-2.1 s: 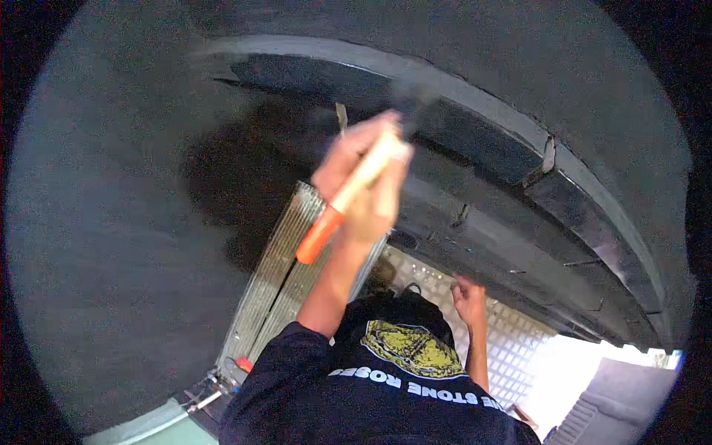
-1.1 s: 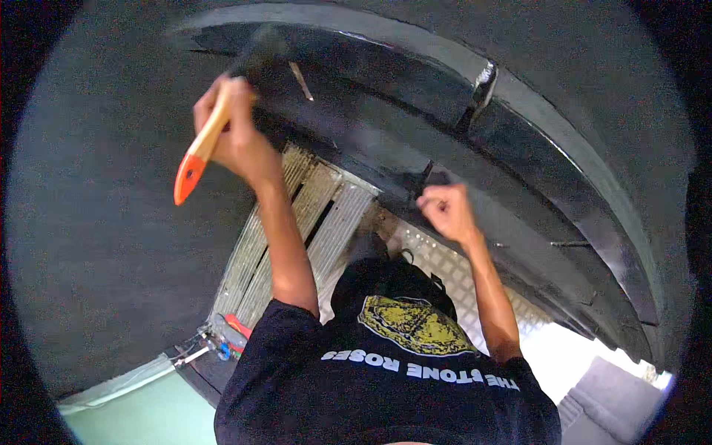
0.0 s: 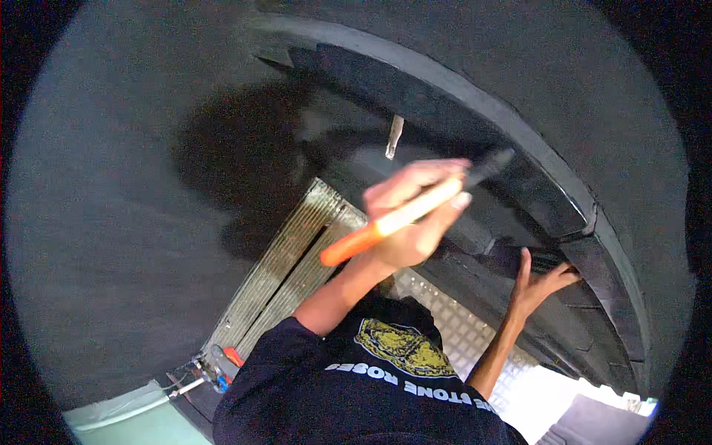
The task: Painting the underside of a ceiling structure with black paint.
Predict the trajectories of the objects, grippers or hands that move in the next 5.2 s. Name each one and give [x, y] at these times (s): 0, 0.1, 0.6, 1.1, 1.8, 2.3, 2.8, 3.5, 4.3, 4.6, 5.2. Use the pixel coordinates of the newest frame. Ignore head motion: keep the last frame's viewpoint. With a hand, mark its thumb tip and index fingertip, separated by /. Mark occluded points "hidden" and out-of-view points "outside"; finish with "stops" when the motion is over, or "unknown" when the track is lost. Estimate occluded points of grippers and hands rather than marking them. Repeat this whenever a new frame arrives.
paintbrush with orange-tipped wooden handle: [421, 207] [410, 169] [315, 103] [322, 114] [249, 79] [209, 76] [260, 96] [322, 154] [310, 141] [366, 173] [400, 194]
left hand: [445, 184]/[436, 166] [428, 147]/[419, 134] [351, 91]/[336, 76] [341, 79]/[331, 70] [263, 51]/[250, 50] [233, 52]/[222, 55] [267, 75]/[256, 73] [331, 124]/[317, 113] [348, 130]/[332, 120] [389, 160]/[377, 144] [428, 182]/[421, 162]
right hand: [531, 251]/[581, 259] [534, 249]/[584, 260] [541, 260]/[589, 271] [546, 262]/[590, 273] [547, 269]/[588, 280] [546, 270]/[588, 281] [544, 268]/[586, 281] [545, 269]/[586, 280] [546, 266]/[587, 275] stops

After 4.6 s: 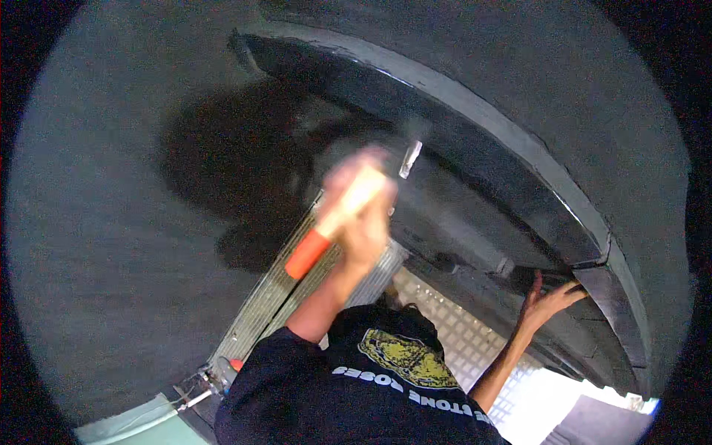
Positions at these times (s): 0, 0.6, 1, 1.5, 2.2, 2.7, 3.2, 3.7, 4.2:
paintbrush with orange-tipped wooden handle: [356, 197] [390, 215] [384, 189] [358, 203] [298, 142] [346, 196] [258, 136] [288, 162] [288, 168]
left hand: [378, 182]/[365, 168] [416, 201]/[409, 182] [409, 179]/[401, 162] [378, 187]/[371, 166] [322, 135]/[312, 123] [365, 181]/[353, 166] [271, 122]/[263, 121] [300, 139]/[294, 138] [309, 145]/[298, 140]

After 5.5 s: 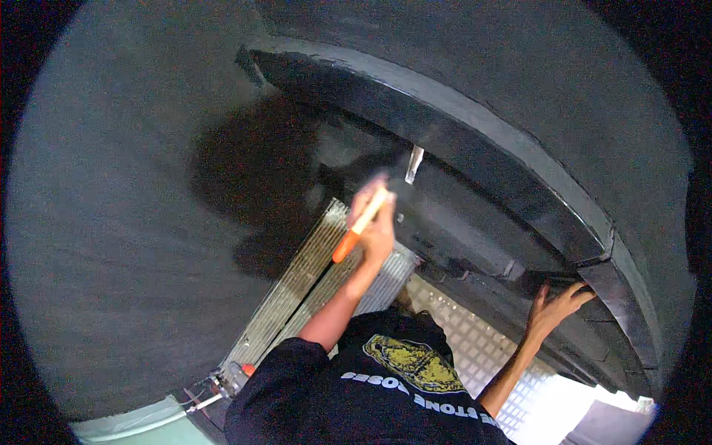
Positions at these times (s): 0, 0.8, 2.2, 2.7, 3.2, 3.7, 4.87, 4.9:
paintbrush with orange-tipped wooden handle: [369, 211] [392, 219] [372, 213] [394, 225] [290, 169] [296, 155] [357, 202] [359, 203]
left hand: [387, 192]/[377, 182] [404, 200]/[392, 188] [389, 200]/[380, 193] [407, 209]/[399, 199] [310, 152]/[303, 150] [315, 144]/[309, 138] [372, 188]/[366, 179] [375, 195]/[369, 185]

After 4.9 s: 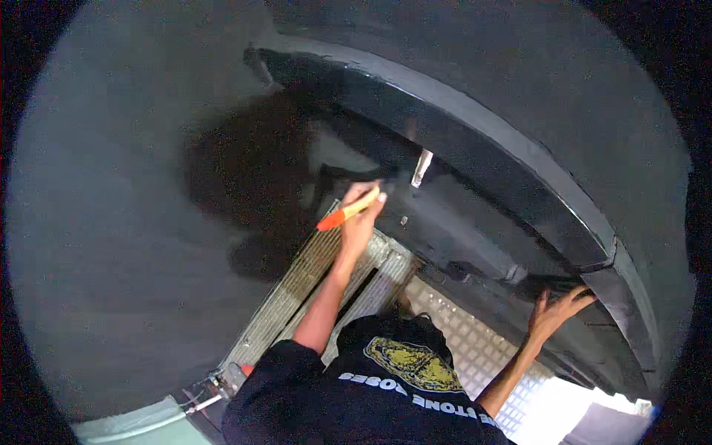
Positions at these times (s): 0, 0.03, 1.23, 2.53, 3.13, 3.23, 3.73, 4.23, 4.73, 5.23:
paintbrush with orange-tipped wooden handle: [360, 205] [362, 206] [367, 205] [323, 181] [287, 166] [294, 157] [306, 158] [309, 160] [313, 170] [278, 160]
left hand: [376, 192]/[370, 182] [379, 198]/[373, 188] [386, 188]/[378, 181] [336, 166]/[329, 162] [308, 151]/[300, 151] [314, 146]/[307, 148] [312, 150]/[304, 148] [320, 148]/[315, 148] [326, 155]/[320, 154] [294, 145]/[289, 145]
right hand: [550, 285]/[586, 280] [551, 286]/[587, 282] [549, 287]/[584, 283] [553, 286]/[588, 284] [550, 283]/[568, 270] [528, 283]/[536, 262] [476, 242]/[466, 231] [488, 246]/[483, 229] [482, 244]/[480, 226] [479, 243]/[475, 227]

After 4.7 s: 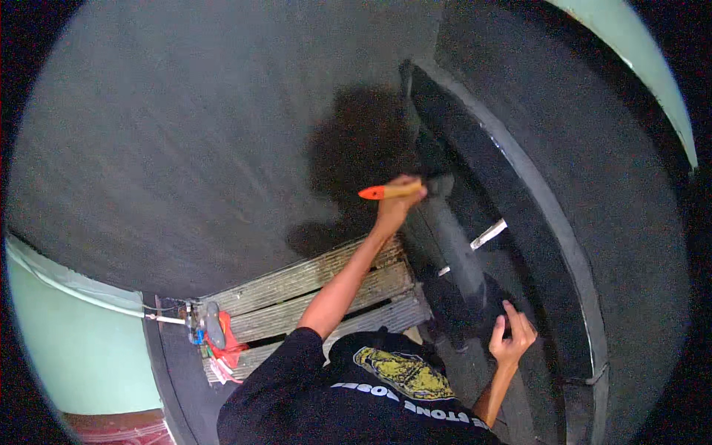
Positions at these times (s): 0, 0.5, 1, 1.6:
paintbrush with orange-tipped wooden handle: [404, 189] [378, 164] [391, 160] [397, 126]
left hand: [421, 183]/[416, 180] [398, 160]/[392, 158] [404, 157]/[399, 156] [414, 122]/[410, 122]

